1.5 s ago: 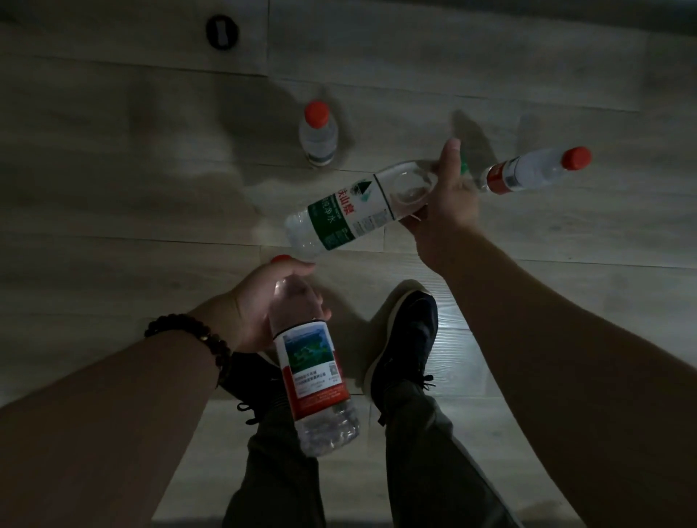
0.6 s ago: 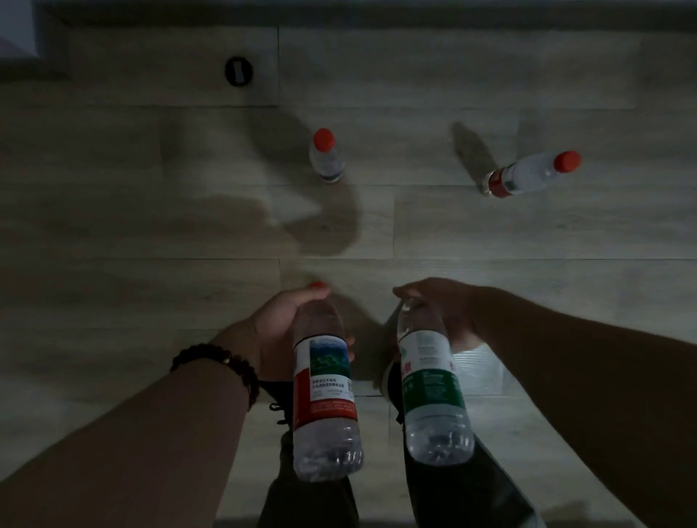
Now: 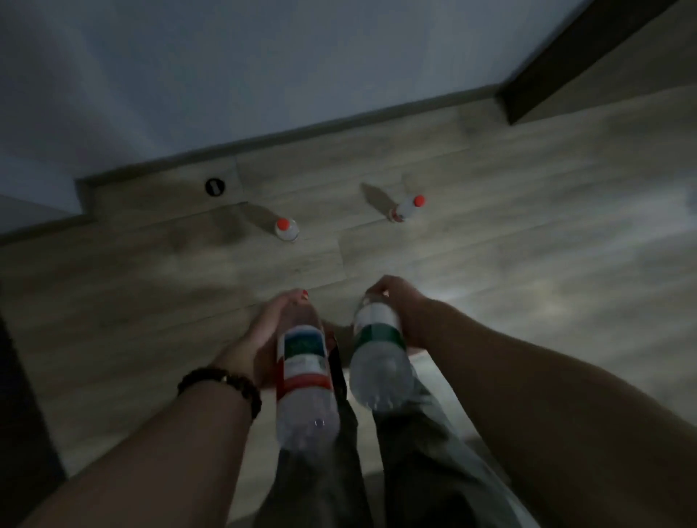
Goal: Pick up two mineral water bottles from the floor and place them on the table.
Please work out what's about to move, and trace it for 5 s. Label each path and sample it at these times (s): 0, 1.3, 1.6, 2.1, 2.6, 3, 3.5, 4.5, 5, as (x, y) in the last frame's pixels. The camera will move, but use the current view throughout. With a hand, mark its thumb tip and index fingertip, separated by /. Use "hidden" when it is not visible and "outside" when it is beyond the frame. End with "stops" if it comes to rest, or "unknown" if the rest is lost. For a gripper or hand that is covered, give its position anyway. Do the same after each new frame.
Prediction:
red-capped water bottle: (304, 370) outside outside outside outside outside outside outside outside
green-capped water bottle: (379, 348) outside outside outside outside outside outside outside outside

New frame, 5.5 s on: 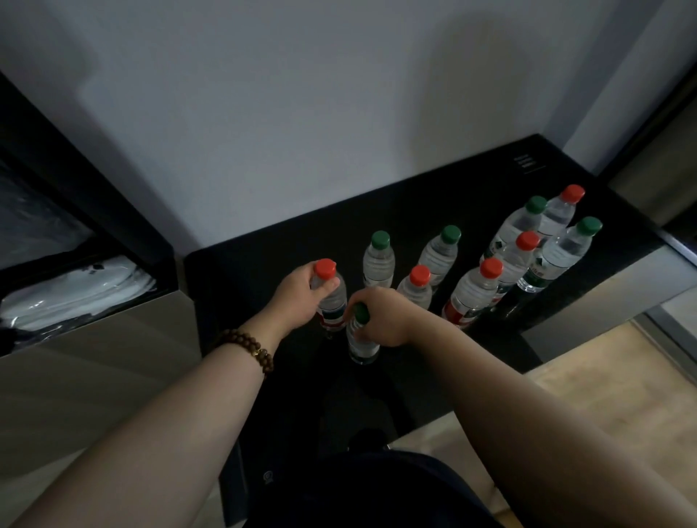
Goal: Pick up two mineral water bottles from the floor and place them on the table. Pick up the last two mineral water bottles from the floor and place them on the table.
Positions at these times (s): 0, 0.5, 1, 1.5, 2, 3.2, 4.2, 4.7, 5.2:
green-capped water bottle: (363, 334) (362, 336) (372, 322) stops
left hand: (338, 277)/(335, 263) (337, 287)/(326, 267) (238, 343)/(229, 323) outside outside unknown
right hand: (356, 332)/(346, 316) (356, 331)/(343, 315) (266, 327)/(266, 313) outside/(82, 514) outside outside outside outside outside

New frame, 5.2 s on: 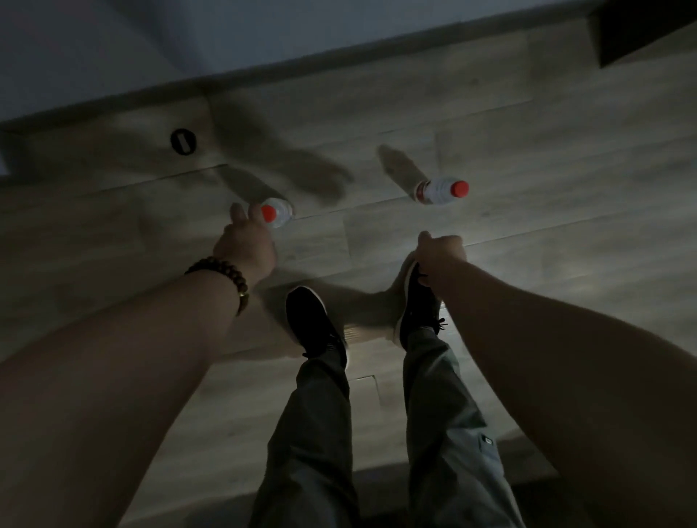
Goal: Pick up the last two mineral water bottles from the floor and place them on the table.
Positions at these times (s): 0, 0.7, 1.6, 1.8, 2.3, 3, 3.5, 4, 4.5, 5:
red-capped water bottle: (276, 212) (277, 211) (297, 235) (311, 251) outside hidden hidden hidden hidden hidden
red-capped water bottle: (440, 192) (439, 190) (435, 212) (455, 217) hidden hidden hidden hidden hidden hidden
left hand: (266, 243)/(256, 211) (273, 223)/(264, 205) (287, 243)/(284, 223) (293, 283)/(294, 250) unknown
right hand: (421, 235)/(426, 247) (454, 202)/(459, 182) (445, 222)/(461, 210) (475, 232)/(495, 205) unknown

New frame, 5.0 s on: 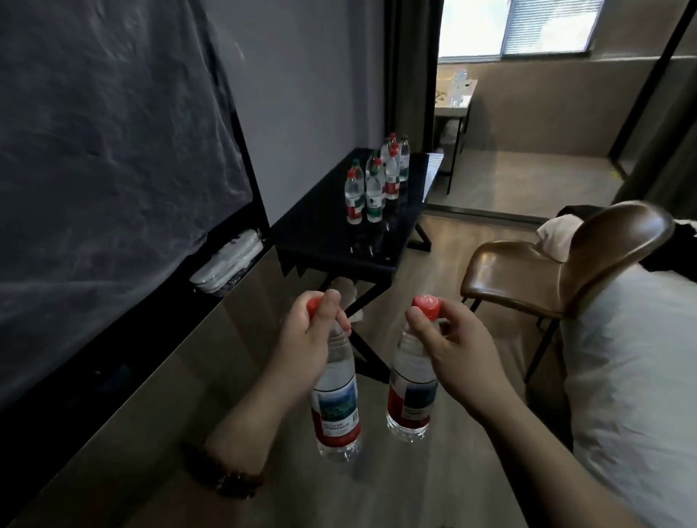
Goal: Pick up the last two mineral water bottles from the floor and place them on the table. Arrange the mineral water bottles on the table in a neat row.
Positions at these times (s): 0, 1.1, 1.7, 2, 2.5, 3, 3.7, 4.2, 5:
red-capped water bottle: (333, 383) (415, 181) (413, 169) (397, 171) (374, 187) (372, 194) (373, 195) (375, 189) (380, 200)
red-capped water bottle: (415, 371) (443, 186) (426, 174) (410, 179) (394, 187) (389, 191) stops
left hand: (332, 290)/(342, 315) (414, 147)/(407, 164) (406, 151)/(401, 152) (390, 156)/(386, 156) (373, 175)/(367, 177) (372, 187)/(368, 185) (371, 189)/(366, 185) (372, 185)/(359, 182) (375, 186)/(365, 181)
right hand: (412, 312)/(410, 316) (441, 158)/(442, 161) (422, 151)/(420, 153) (406, 158)/(408, 159) (390, 171)/(392, 171) (386, 175)/(384, 174) (385, 176)/(384, 175) (379, 158)/(383, 154) (368, 154)/(359, 151)

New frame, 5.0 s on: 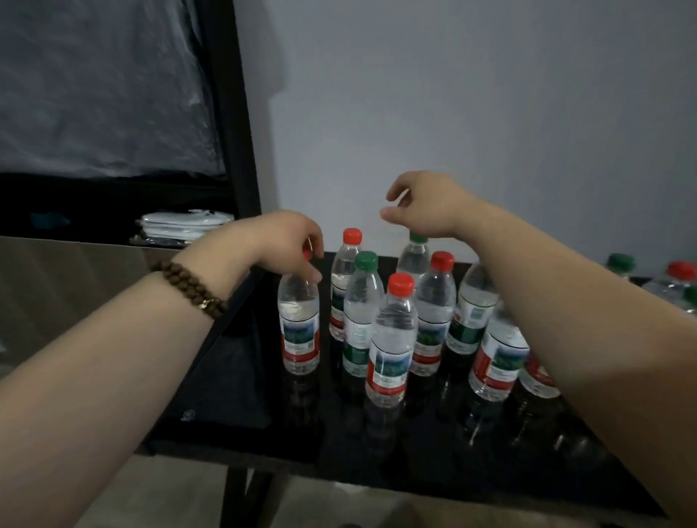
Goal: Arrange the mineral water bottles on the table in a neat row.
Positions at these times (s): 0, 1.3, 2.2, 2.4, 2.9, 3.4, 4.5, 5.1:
red-capped water bottle: (345, 285) (349, 275) (356, 247) (361, 241) (364, 233) (364, 225) (375, 230) (375, 230)
red-capped water bottle: (300, 314) (301, 258) (319, 234) (325, 228) (335, 220) (340, 217) (357, 206) (357, 206)
left hand: (320, 280)/(318, 257) (322, 249)/(304, 226) (336, 224)/(319, 203) (343, 219)/(325, 198) (351, 212)/(336, 193) (357, 208)/(346, 193) (353, 214)/(338, 198) (376, 223)/(368, 219)
right hand: (379, 211)/(388, 199) (348, 247)/(351, 234) (362, 223)/(357, 208) (366, 214)/(362, 199) (366, 210)/(366, 200) (368, 204)/(367, 195) (399, 190)/(393, 180) (437, 193)/(439, 195)

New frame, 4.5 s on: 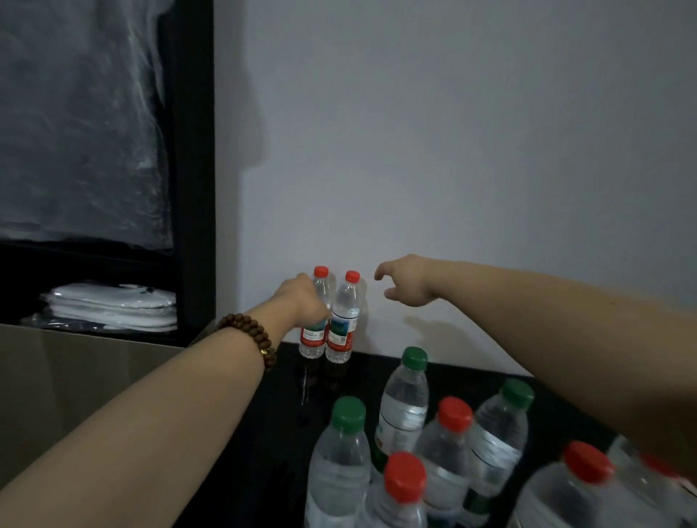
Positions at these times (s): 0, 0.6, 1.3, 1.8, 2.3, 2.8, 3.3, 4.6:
green-capped water bottle: (402, 410) (402, 410) (402, 410) (401, 416) (427, 396) (455, 375) (463, 349) (462, 334)
green-capped water bottle: (495, 449) (495, 449) (495, 449) (487, 450) (515, 411) (522, 382) (502, 354) (487, 338)
left hand: (328, 314)/(311, 290) (364, 357)/(352, 347) (421, 374)/(432, 325) (391, 391)/(409, 364) (429, 377)/(431, 348) (458, 352)/(460, 330) (468, 332)/(466, 310) (467, 321)/(469, 297)
right hand: (386, 290)/(378, 274) (450, 323)/(449, 320) (513, 396)/(521, 367) (499, 425)/(495, 389) (522, 389)/(529, 371) (528, 355)/(542, 346) (503, 331)/(508, 318) (496, 317)/(485, 305)

